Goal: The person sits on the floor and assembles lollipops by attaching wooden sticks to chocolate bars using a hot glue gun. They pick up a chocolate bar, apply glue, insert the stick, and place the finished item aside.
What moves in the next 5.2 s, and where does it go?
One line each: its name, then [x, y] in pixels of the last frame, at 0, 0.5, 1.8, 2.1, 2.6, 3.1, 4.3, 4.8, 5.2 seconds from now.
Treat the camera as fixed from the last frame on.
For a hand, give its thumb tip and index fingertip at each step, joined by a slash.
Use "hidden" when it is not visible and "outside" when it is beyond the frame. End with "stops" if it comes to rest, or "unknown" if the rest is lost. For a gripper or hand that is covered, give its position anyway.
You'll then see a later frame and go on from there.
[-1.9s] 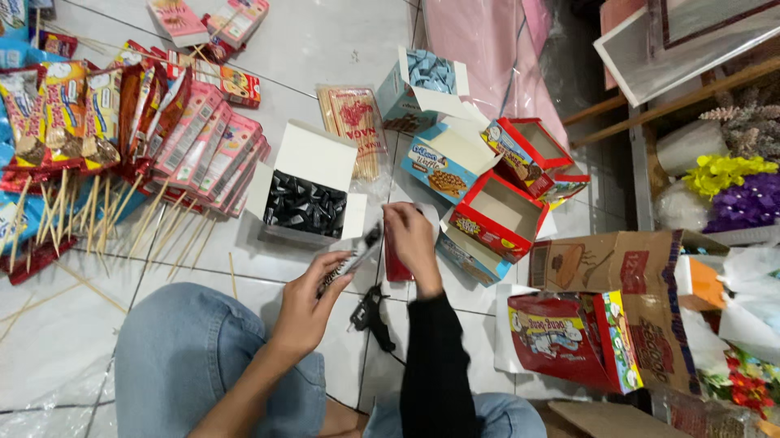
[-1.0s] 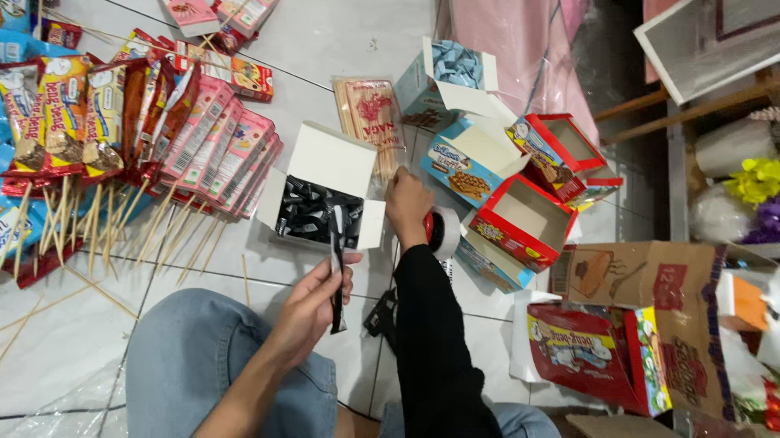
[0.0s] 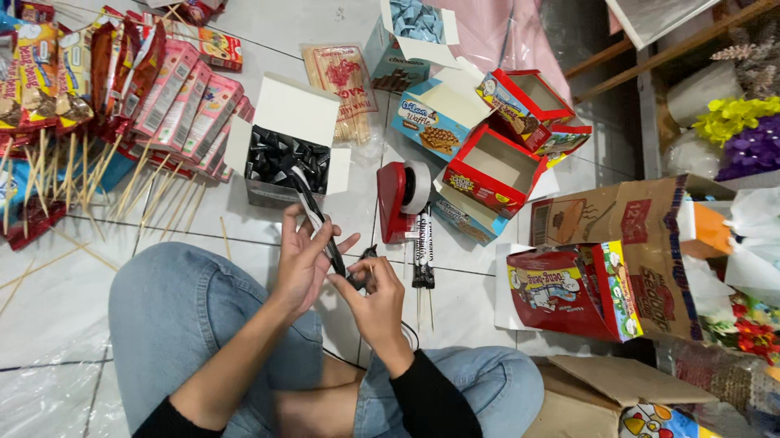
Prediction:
black and white Chocolatos bar: [321, 226] [327, 237] [340, 242] [352, 239] [347, 225] [360, 226] [365, 216] stops
wooden skewer: [381, 304] [381, 304] hidden [349, 330] [344, 313] [350, 307] [356, 300] [359, 297] [356, 292]
black hot glue gun: [364, 268] [364, 268] [364, 268] [364, 268] [364, 268] [364, 268] [364, 268] [364, 268] [376, 284]
left hand: [329, 223]/[311, 206] [332, 226]/[330, 216] [343, 242]/[338, 215] [353, 242]/[355, 215] [349, 241]/[348, 207] [359, 264]/[358, 220] [363, 278]/[368, 228] [363, 279]/[368, 227] [362, 278]/[363, 224]
right hand: [329, 278]/[352, 271] [355, 264]/[359, 252] [461, 307]/[455, 301] [338, 360]/[323, 354] [334, 362]/[319, 347] [344, 356]/[325, 345] [353, 346]/[333, 337] [355, 342]/[337, 336] [364, 306]/[397, 264]

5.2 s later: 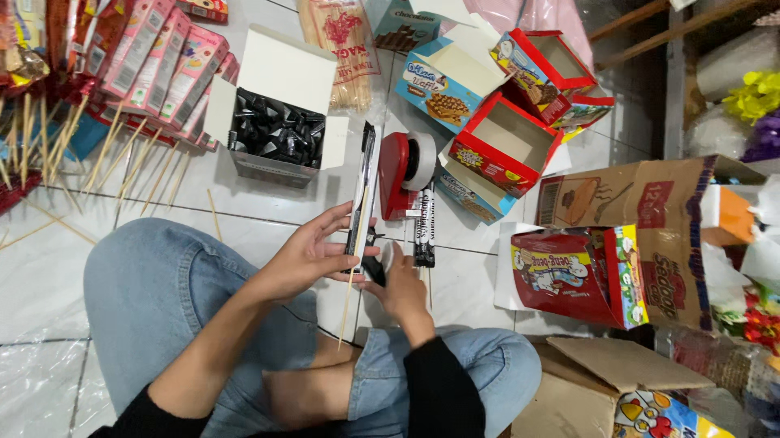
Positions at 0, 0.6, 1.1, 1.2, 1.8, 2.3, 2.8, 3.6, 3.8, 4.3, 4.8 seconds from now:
black and white Chocolatos bar: [363, 195] [351, 188] [370, 200] [372, 200] [371, 200] [369, 197] [365, 190] [345, 171] [337, 164] [333, 166] [309, 174]
wooden skewer: [351, 277] [343, 252] [354, 258] [354, 258] [354, 258] [351, 257] [350, 253] [344, 249] [344, 246] [347, 246] [334, 253]
black hot glue gun: [373, 264] [413, 238] [412, 231] [413, 232] [409, 235] [392, 247] [378, 267] [354, 269] [344, 270] [334, 274] [334, 274]
left hand: [358, 264]/[359, 203] [345, 253]/[343, 192] [351, 264]/[359, 204] [349, 266]/[357, 206] [348, 264]/[356, 207] [349, 261]/[356, 203] [349, 259]/[353, 200] [350, 250]/[343, 184] [346, 245]/[335, 179] [350, 241]/[334, 185] [352, 233]/[321, 200]
right hand: [360, 287]/[396, 244] [411, 263]/[406, 258] [398, 263]/[389, 252] [399, 263]/[390, 252] [398, 265]/[390, 257] [389, 274]/[392, 294] [383, 295]/[385, 311] [382, 295]/[372, 260] [355, 281]/[368, 262] [349, 287]/[351, 281] [342, 292]/[342, 288]

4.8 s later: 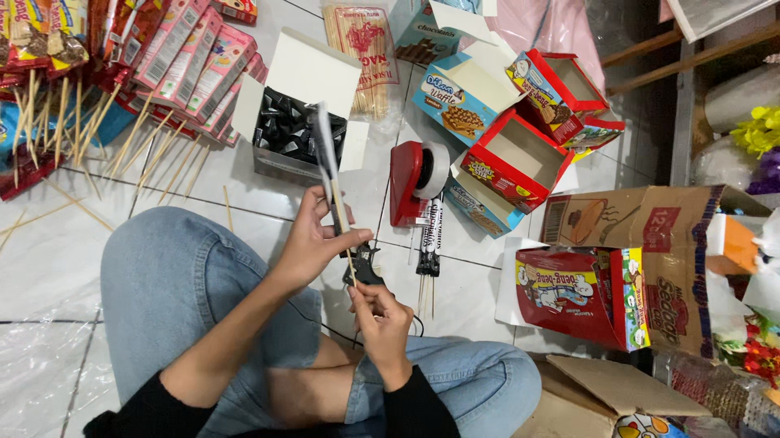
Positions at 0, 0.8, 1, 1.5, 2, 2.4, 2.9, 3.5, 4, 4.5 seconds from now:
black and white Chocolatos bar: [331, 174] [337, 183] [339, 186] [350, 194] [353, 204] [392, 243] [398, 249] [403, 268] [392, 279] [384, 238]
wooden skewer: [349, 253] [347, 261] [348, 264] [358, 269] [355, 279] [351, 311] [346, 298] [345, 318] [326, 331] [336, 303]
left hand: [368, 235]/[340, 200] [351, 213]/[336, 206] [352, 218]/[333, 209] [366, 229]/[351, 212] [366, 231]/[353, 215] [383, 274]/[383, 254] [385, 275]/[389, 257] [386, 297]/[406, 275] [360, 314]/[396, 280] [363, 283]/[388, 242]
right hand: [353, 293]/[353, 289] [347, 294]/[350, 297] [344, 293]/[361, 274] [355, 264]/[361, 259] [353, 274]/[354, 269] [396, 249]/[397, 227] [396, 251]/[404, 230] [420, 245]/[419, 237] [430, 242]/[442, 227] [458, 199]/[455, 198]

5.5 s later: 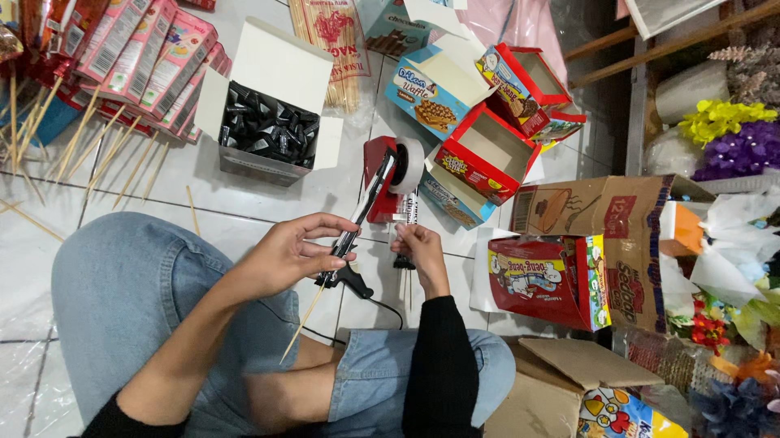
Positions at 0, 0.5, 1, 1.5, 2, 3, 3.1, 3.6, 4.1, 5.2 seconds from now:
black and white Chocolatos bar: [358, 219] [363, 224] [369, 246] [367, 243] [367, 246] [380, 227] [392, 228] [416, 245] [378, 213] [373, 196]
wooden skewer: [321, 292] [322, 300] [320, 312] [320, 311] [307, 322] hidden hidden hidden [333, 279] [338, 262]
left hand: [343, 264]/[352, 227] [352, 269]/[361, 230] [353, 285]/[362, 256] [350, 285]/[346, 258] [350, 285]/[337, 254] [348, 258]/[347, 258] [354, 259]/[353, 259] [358, 257]/[362, 254] [351, 261]/[349, 242] [347, 254]/[345, 229]
right hand: [399, 225]/[397, 234] [387, 248]/[386, 248] [371, 247]/[368, 245] [361, 245]/[360, 234] [388, 234]/[442, 193] [399, 243]/[401, 220] [391, 245]/[392, 228] [412, 250]/[411, 238] [431, 213]/[432, 204] [404, 222]/[406, 220]

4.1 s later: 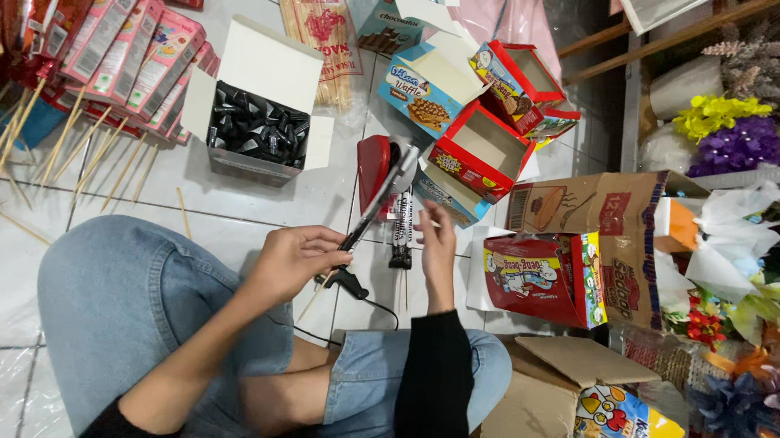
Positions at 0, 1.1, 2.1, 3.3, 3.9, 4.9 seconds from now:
black and white Chocolatos bar: [372, 212] [367, 195] [367, 197] [376, 209] [375, 210] [378, 225]
wooden skewer: [327, 279] [333, 262] [333, 266] [332, 279] [330, 277] [324, 291]
left hand: [345, 260]/[343, 241] [342, 254]/[339, 229] [342, 255]/[340, 229] [347, 268]/[349, 241] [344, 266]/[347, 238] [348, 281]/[351, 257]
right hand: [425, 211]/[427, 203] [399, 220]/[401, 218] [396, 237]/[408, 221] [355, 250]/[369, 238] [367, 247]/[369, 242] [349, 259]/[353, 253]

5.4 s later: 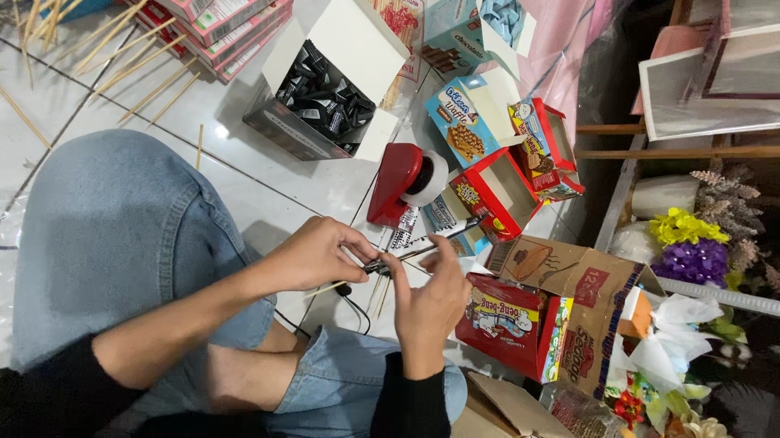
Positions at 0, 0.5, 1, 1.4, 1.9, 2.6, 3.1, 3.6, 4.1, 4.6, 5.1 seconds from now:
black and white Chocolatos bar: [424, 243] [425, 267] [433, 244] [452, 247] [406, 240] hidden hidden hidden hidden [416, 245] hidden
wooden skewer: [356, 277] [344, 292] [361, 278] [376, 285] [386, 289] hidden hidden hidden hidden [398, 294] hidden
wooden skewer: hidden hidden hidden hidden hidden hidden hidden hidden [397, 157] [347, 190] [305, 140]
left hand: [364, 280]/[376, 260] [361, 297]/[373, 277] [371, 284]/[380, 255] [385, 273]/[389, 230] [377, 249]/[380, 222] [315, 153]/[303, 137] [265, 110]/[249, 101] [267, 108]/[258, 102] [297, 128]/[295, 113] [356, 186]/[362, 178] [315, 132]/[323, 118]
right hand: [386, 256]/[436, 237] [387, 282]/[387, 275] [415, 267]/[456, 250] [426, 265]/[439, 246] [397, 262]/[406, 244] [440, 211]/[443, 199] [400, 122]/[395, 119] [390, 99]/[385, 108] [396, 180]/[399, 186] [336, 276]/[330, 280] [359, 153]/[362, 146]

